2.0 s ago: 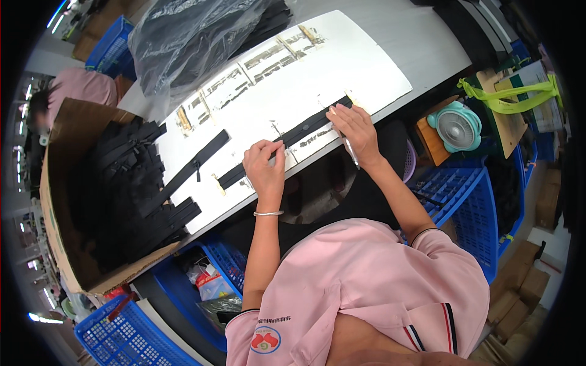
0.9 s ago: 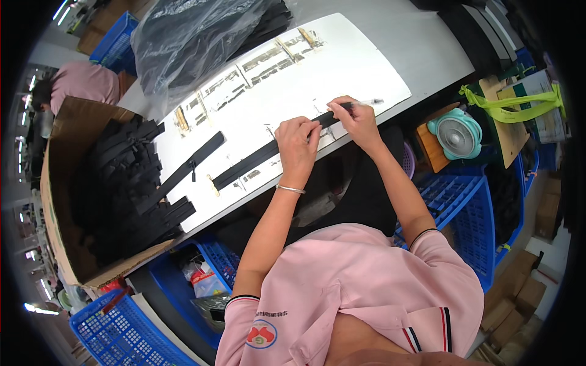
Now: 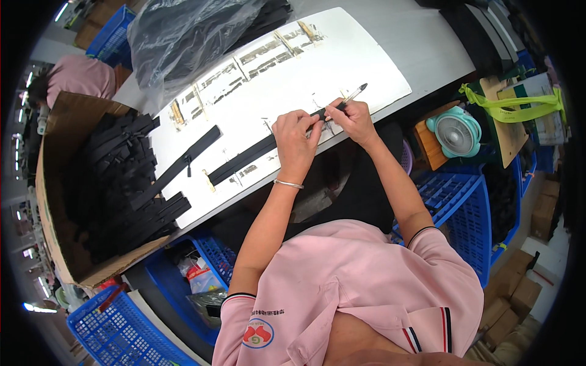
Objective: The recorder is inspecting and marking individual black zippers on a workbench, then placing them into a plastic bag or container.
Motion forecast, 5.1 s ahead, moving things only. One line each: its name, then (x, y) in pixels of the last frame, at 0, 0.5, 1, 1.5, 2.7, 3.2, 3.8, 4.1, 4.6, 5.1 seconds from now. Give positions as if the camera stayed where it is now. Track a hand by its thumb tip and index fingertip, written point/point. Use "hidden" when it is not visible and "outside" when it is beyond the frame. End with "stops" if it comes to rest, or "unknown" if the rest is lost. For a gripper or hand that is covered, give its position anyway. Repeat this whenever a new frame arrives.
marking pen: (346, 101) (340, 106) (358, 100) (320, 97) (367, 133) (371, 129) (256, 135) (256, 137) (254, 143) (284, 124)
black zipper: (274, 142) (274, 142) (278, 137) (253, 122) (259, 94) stops
black zipper: (179, 166) (179, 166) (179, 166) (171, 173) (274, 136) (272, 141) stops
left hand: (319, 124)/(316, 119) (320, 124)/(316, 120) (269, 129)/(268, 115) (192, 143)/(192, 142) (254, 173)/(234, 160) (255, 180)/(234, 165) (259, 178)/(236, 164) (260, 178)/(234, 165) unknown
right hand: (327, 109)/(328, 114) (324, 112)/(326, 114) (334, 103)/(330, 107) (300, 96)/(307, 86) (350, 113)/(346, 102) (354, 110)/(347, 99) (238, 149)/(246, 150) (241, 150)/(247, 149) (239, 159)/(245, 157) (261, 137)/(263, 140)

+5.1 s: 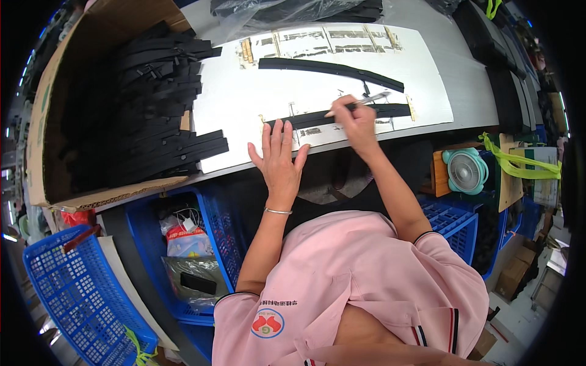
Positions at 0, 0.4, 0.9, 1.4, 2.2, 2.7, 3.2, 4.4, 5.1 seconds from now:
marking pen: (358, 103) (368, 102) (363, 103) (361, 105) (408, 100) (399, 102) (397, 100) (419, 102) (414, 105)
black zipper: (336, 115) (340, 115) (341, 115) (341, 114) (338, 116) (332, 117) (331, 116) (327, 77) (327, 77)
black zipper: hidden hidden hidden hidden hidden hidden hidden (200, 136) (258, 117)
left hand: (306, 147)/(288, 124) (305, 148)/(287, 125) (339, 124)/(337, 116) (339, 122)/(337, 117) (361, 119)/(361, 114) (376, 115)/(377, 110) (375, 114)/(376, 109) (259, 128)/(239, 113) (319, 132)/(306, 109)
right hand: (332, 106)/(331, 110) (350, 101)/(351, 105) (346, 102)/(348, 106) (345, 109)/(348, 114) (390, 96)/(388, 100) (385, 97)/(385, 102) (383, 103)/(384, 107) (400, 97)/(396, 99) (394, 97)/(391, 96)

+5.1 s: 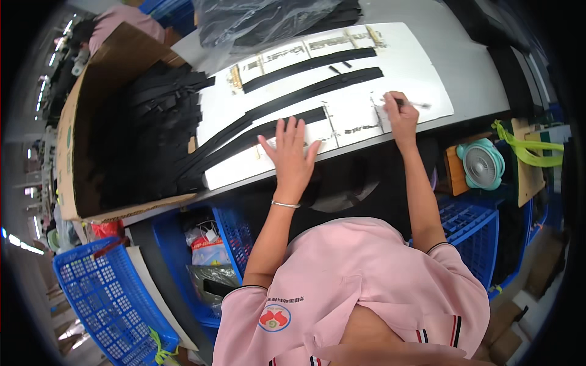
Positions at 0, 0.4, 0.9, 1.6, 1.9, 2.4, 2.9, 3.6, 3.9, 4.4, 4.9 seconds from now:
marking pen: (407, 103) (388, 150) (408, 143) (324, 116) (312, 118) (311, 120) (314, 121) (356, 107) (356, 107) (354, 111) (363, 120)
black zipper: (254, 136) (312, 124) (329, 123) (330, 123) (327, 123) (326, 123) (329, 123) stops
left hand: (313, 144)/(297, 124) (333, 152)/(314, 126) (308, 159)/(283, 136) (307, 159)/(280, 138) (309, 158)/(281, 138) (307, 159)/(281, 138) (308, 160)/(281, 139) (307, 161)/(278, 140) (325, 144)/(311, 126) unknown
right hand: (386, 99)/(384, 98) (379, 130)/(379, 113) (395, 127)/(398, 107) (301, 123)/(298, 122) (292, 126)/(294, 126) (293, 130)/(296, 132) (297, 131)/(299, 135) (336, 110)/(338, 112) (335, 112)/(338, 112) (336, 116)/(338, 120) (345, 121)/(344, 122)

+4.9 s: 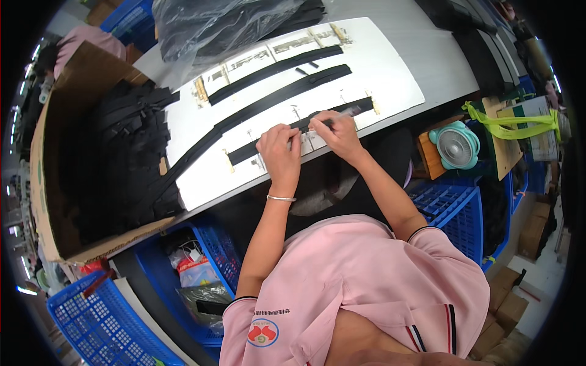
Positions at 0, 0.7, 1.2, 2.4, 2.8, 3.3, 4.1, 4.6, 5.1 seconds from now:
marking pen: (333, 119) (360, 146) (374, 116) (364, 100) (365, 118) (348, 96) (383, 138) (371, 133) (281, 124)
black zipper: (301, 126) (303, 124) (296, 129) (297, 128) (290, 126) (278, 85) (278, 93) stops
black zipper: (178, 169) (178, 169) (178, 169) (178, 169) (170, 178) (213, 164) (296, 133) stops
left hand: (298, 136)/(295, 135) (307, 130)/(305, 126) (337, 116)/(336, 113) (338, 115)/(336, 110) (216, 145)/(206, 133) (262, 137)/(258, 130) (292, 153)/(277, 135) (269, 166)/(245, 149) (272, 165)/(247, 149)
right hand: (315, 123)/(314, 124) (352, 121)/(355, 108) (353, 107)/(354, 97) (349, 105)/(350, 109) (343, 107)/(346, 98) (327, 84)/(332, 75) (370, 122)/(368, 109) (343, 118)/(336, 112) (261, 135)/(266, 137)

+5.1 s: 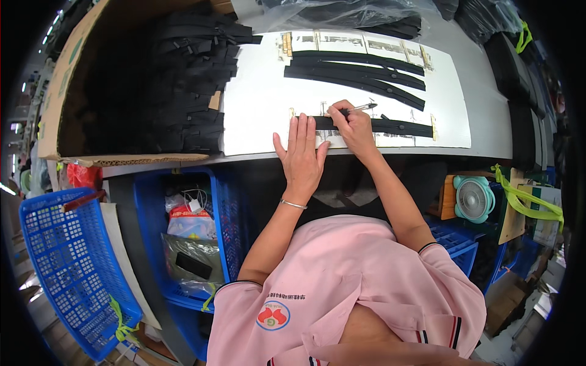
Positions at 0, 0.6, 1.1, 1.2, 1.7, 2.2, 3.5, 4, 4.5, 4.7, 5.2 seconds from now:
marking pen: (353, 110) (346, 115) (356, 117) (383, 118) (391, 117) (388, 121) (430, 123) (426, 126) (423, 123) (438, 132) (437, 139)
black zipper: (368, 124) (365, 125) (368, 125) (364, 124) (365, 125) (368, 125) (359, 126) (356, 126) (355, 125) (363, 127) (356, 91)
left hand: (326, 145)/(311, 119) (326, 144)/(311, 119) (324, 144)/(309, 119) (323, 143)/(308, 119) (321, 143)/(307, 119) (364, 130)/(363, 126) (401, 132)/(403, 126) (401, 132)/(402, 127) (400, 133)/(402, 127) (403, 134)/(408, 113) (318, 37)/(308, 19)
right hand: (331, 111)/(332, 116) (328, 117)/(329, 122) (338, 120)/(337, 124) (362, 114)/(359, 119) (376, 114)/(377, 122) (376, 116)/(376, 122) (417, 116)/(411, 119) (411, 119)/(409, 121) (411, 123)/(408, 127) (424, 125)/(418, 129) (424, 119)/(420, 110)

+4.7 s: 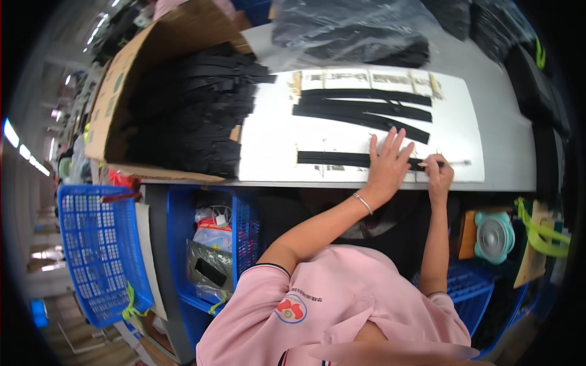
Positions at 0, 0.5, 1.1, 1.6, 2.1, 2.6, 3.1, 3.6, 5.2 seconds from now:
marking pen: (445, 164) (443, 172) (436, 173) (435, 171) (425, 163) (402, 127) (367, 141) (325, 159) (409, 168)
black zipper: (368, 160) (364, 124) (364, 124) (364, 124) (364, 124) (378, 101) (372, 88) stops
bunch of black zippers: (201, 78) (201, 78) (209, 74) (209, 90) (224, 126) (235, 134) (240, 130) (227, 138) (221, 133)
black zipper: hidden hidden hidden hidden hidden hidden hidden (254, 139) (333, 138)
left hand: (407, 167)/(411, 145) (321, 74)/(309, 58) (193, 58)/(194, 65) (192, 74)/(192, 83) (205, 109)/(203, 114) (214, 122)/(212, 119) (231, 115)/(221, 115) (270, 128)/(259, 117) (300, 145)/(298, 145)
right hand: (430, 157)/(425, 162) (429, 151)/(426, 141) (427, 155)/(425, 143) (424, 153)/(422, 142) (416, 151)/(419, 133) (389, 110)/(394, 90) (332, 138)/(331, 115) (314, 144)/(310, 130) (407, 147)/(403, 136)

